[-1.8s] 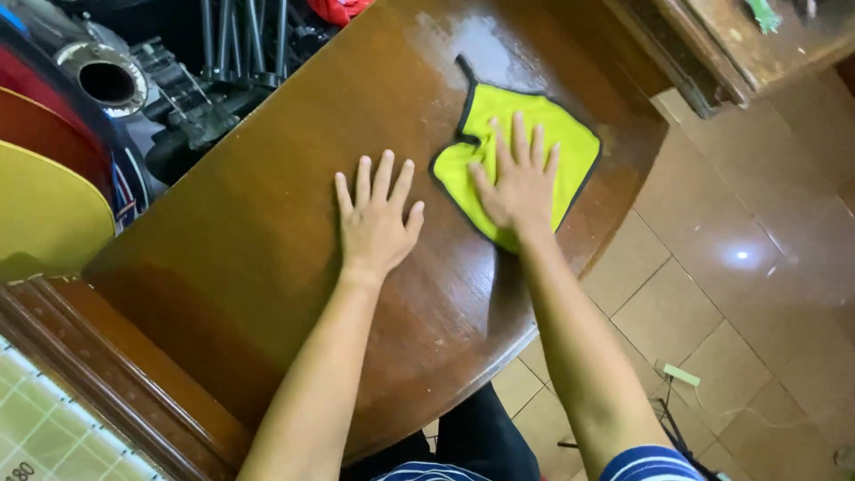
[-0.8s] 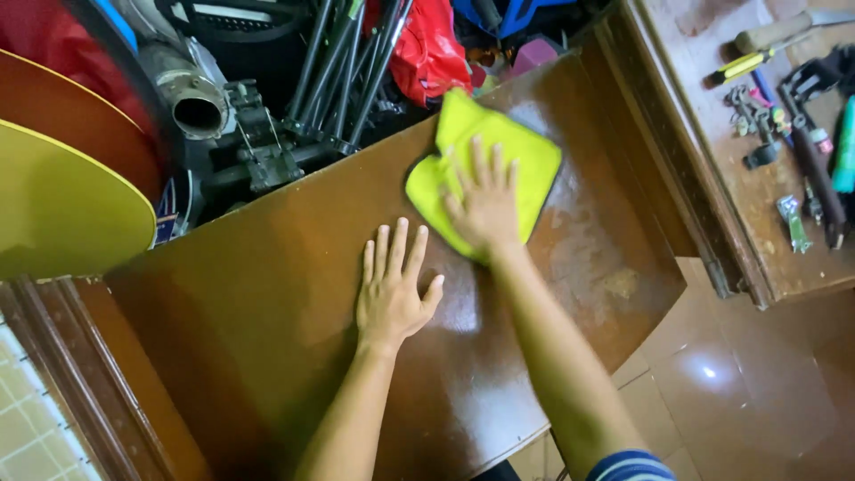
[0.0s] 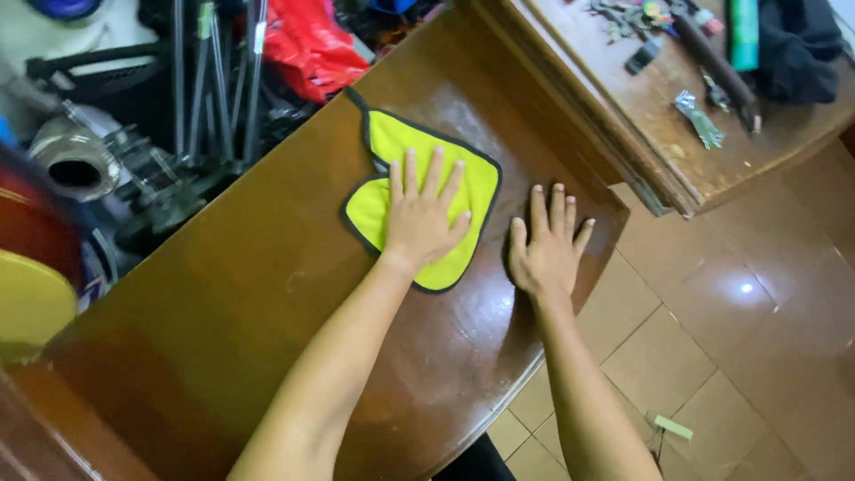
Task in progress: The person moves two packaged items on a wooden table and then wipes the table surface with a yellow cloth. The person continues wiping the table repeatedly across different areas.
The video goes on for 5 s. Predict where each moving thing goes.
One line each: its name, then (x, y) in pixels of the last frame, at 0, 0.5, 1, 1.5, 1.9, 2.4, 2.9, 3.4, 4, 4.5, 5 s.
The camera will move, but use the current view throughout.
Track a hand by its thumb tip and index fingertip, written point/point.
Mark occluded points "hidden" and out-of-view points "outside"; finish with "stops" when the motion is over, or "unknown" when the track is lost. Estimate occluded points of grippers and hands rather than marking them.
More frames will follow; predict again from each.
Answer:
yellow cloth with dark trim: (422, 198) (411, 159) (359, 171) (334, 222) (385, 304) (301, 296) (258, 294) (286, 332) (340, 402) (333, 425) (237, 358)
left hand: (465, 216)/(460, 165) (457, 167)/(444, 118) (405, 172)/(385, 129) (378, 226)/(354, 181) (427, 323)/(415, 272) (351, 299)/(317, 255) (302, 292)/(263, 254) (324, 329)/(287, 291) (388, 403)/(349, 367) (270, 456)/(242, 441) (230, 475)/(181, 467)
right hand: (516, 221)/(535, 189) (517, 219)/(538, 186) (526, 221)/(539, 187) (520, 223)/(537, 189) (504, 226)/(534, 189) (421, 312)/(445, 260) (422, 306)/(444, 259) (422, 310)/(444, 259) (419, 312)/(441, 262) (337, 456)/(307, 417) (198, 398)/(188, 346)

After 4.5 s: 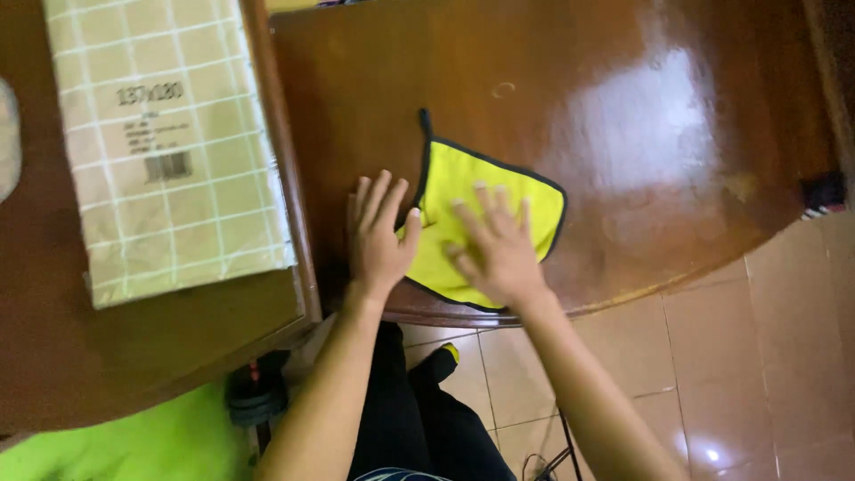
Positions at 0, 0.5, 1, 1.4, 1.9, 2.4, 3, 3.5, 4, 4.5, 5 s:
yellow cloth with dark trim: (481, 220) (442, 114) (376, 130) (571, 194) (449, 267) (526, 274) (529, 294) (618, 264) (629, 256) (637, 261) (660, 264)
left hand: (415, 213)/(405, 183) (381, 203)/(351, 169) (382, 203)/(353, 165) (396, 212)/(372, 181) (398, 246)/(380, 209) (411, 285)/(393, 241) (410, 287)/(396, 246) (495, 271)/(497, 226) (547, 221)/(562, 179) (542, 221)/(556, 179) (630, 196)/(658, 162)
right hand: (464, 251)/(466, 200) (389, 127)/(401, 85) (341, 154)/(334, 124) (527, 193)/(556, 160) (402, 299)/(397, 266) (465, 316)/(479, 270) (504, 328)/(503, 295) (565, 277)/(590, 244) (584, 253)/(627, 219) (605, 239)/(644, 231) (652, 239)/(686, 248)

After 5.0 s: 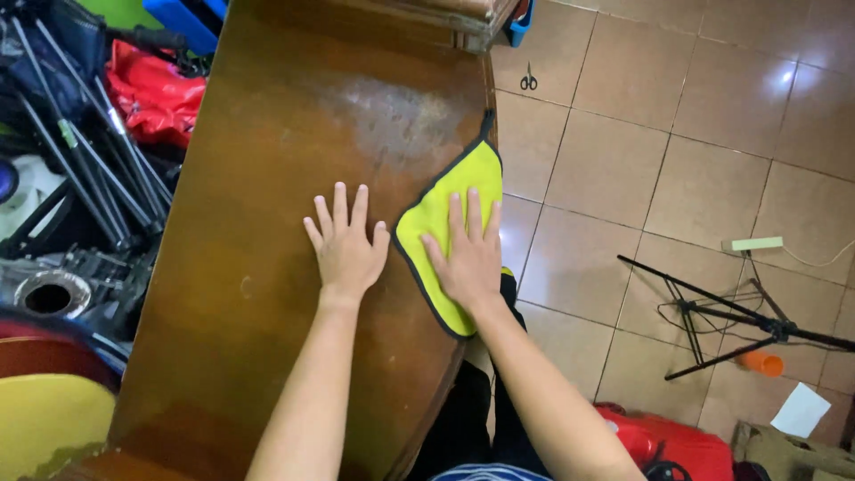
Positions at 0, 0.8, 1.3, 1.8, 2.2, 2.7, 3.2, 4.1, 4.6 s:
yellow cloth with dark trim: (454, 232) (478, 113) (480, 167) (483, 162) (465, 110) (453, 189) (441, 128) (379, 82) (324, 108)
left hand: (381, 228)/(363, 188) (380, 203)/(358, 160) (381, 203)/(360, 162) (380, 203)/(357, 161) (379, 204)/(354, 162) (377, 198)/(354, 159) (364, 200)/(349, 175) (275, 213)/(248, 190) (263, 206)/(234, 189)
right hand: (424, 235)/(455, 196) (485, 81)/(491, 74) (485, 135)/(491, 127) (481, 126)/(490, 113) (458, 81)/(477, 52) (416, 221)/(419, 171) (413, 146)/(415, 106) (343, 96)/(346, 57) (306, 132)/(283, 99)

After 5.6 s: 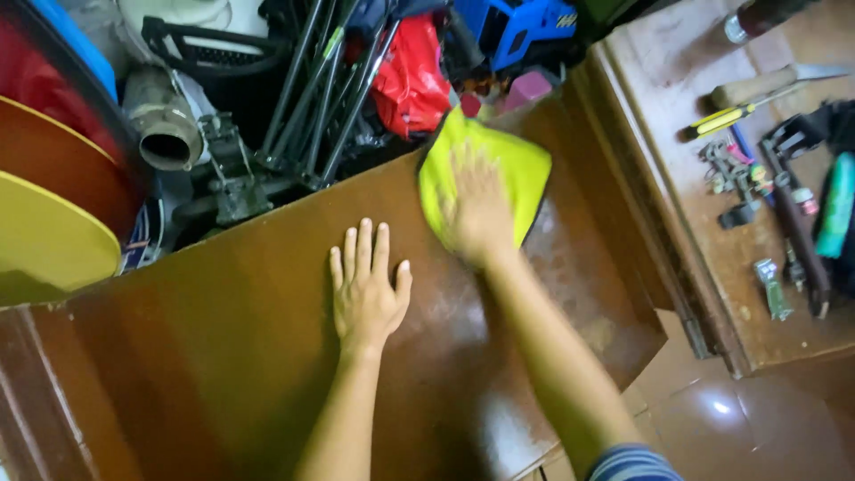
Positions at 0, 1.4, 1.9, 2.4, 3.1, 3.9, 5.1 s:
yellow cloth with dark trim: (482, 183) (562, 349) (569, 253) (490, 342) (494, 252) (456, 231) (389, 364)
left hand: (405, 262)/(384, 223) (462, 322)/(448, 275) (470, 330)/(464, 290) (405, 360)/(391, 320) (385, 302)/(356, 259) (386, 295)/(354, 249) (291, 417)/(273, 383)
right hand: (441, 191)/(455, 158) (515, 346)/(551, 306) (519, 254)/(551, 211) (443, 358)/(451, 306) (450, 256)/(469, 210) (410, 249)/(425, 201) (343, 386)/(347, 332)

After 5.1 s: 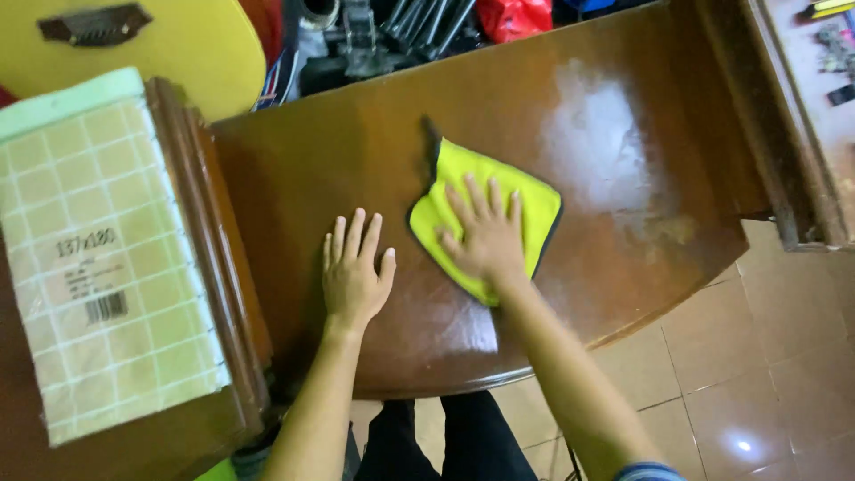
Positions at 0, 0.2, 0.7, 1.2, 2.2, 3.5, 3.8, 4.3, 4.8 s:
yellow cloth with dark trim: (485, 220) (481, 173) (495, 295) (406, 309) (424, 305) (397, 333) (377, 213) (391, 238) (447, 267)
left hand: (391, 253)/(381, 217) (377, 251)/(367, 223) (368, 311)/(354, 276) (345, 332)/(333, 300) (327, 328)/(309, 300) (336, 307)/(323, 275) (337, 293)/(323, 260) (340, 291)/(324, 260) (371, 272)/(365, 239)
right hand: (440, 233)/(449, 188) (427, 183)/(446, 142) (456, 304)/(470, 257) (355, 329)/(366, 284) (386, 316)/(404, 269) (353, 348)/(363, 307) (337, 222)/(341, 183) (349, 251)/(366, 212) (404, 269)/(419, 228)

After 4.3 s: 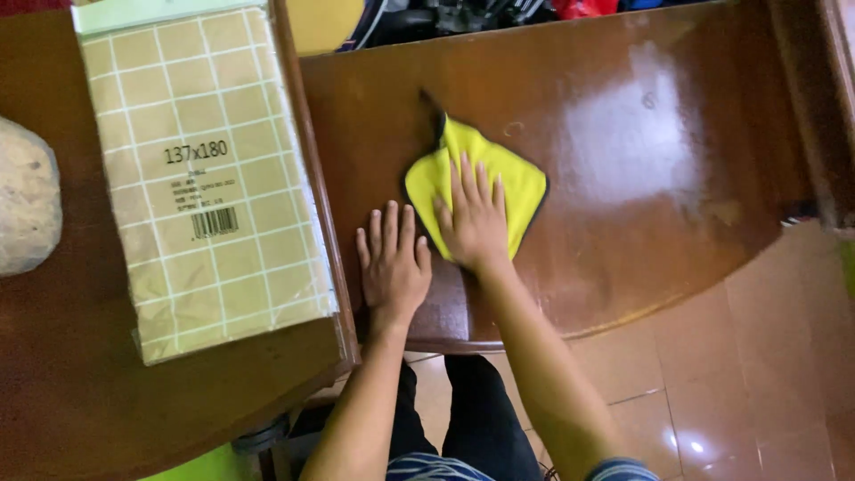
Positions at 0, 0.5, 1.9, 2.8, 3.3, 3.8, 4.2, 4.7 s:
yellow cloth with dark trim: (476, 191) (528, 224) (568, 131) (619, 232) (626, 80) (680, 238) (716, 81) (733, 226)
left hand: (422, 239)/(409, 207) (455, 222)/(450, 190) (491, 203)/(486, 169) (546, 170)/(541, 137) (550, 163)/(546, 130) (630, 162)/(631, 126) (636, 156)/(634, 127) (637, 155)/(636, 125)
right hand: (434, 200)/(450, 164) (485, 223)/(500, 185) (521, 119)/(553, 89) (576, 211)/(620, 194) (593, 69)/(631, 48) (642, 224)/(687, 208) (683, 74)/(715, 48) (714, 208)/(741, 197)

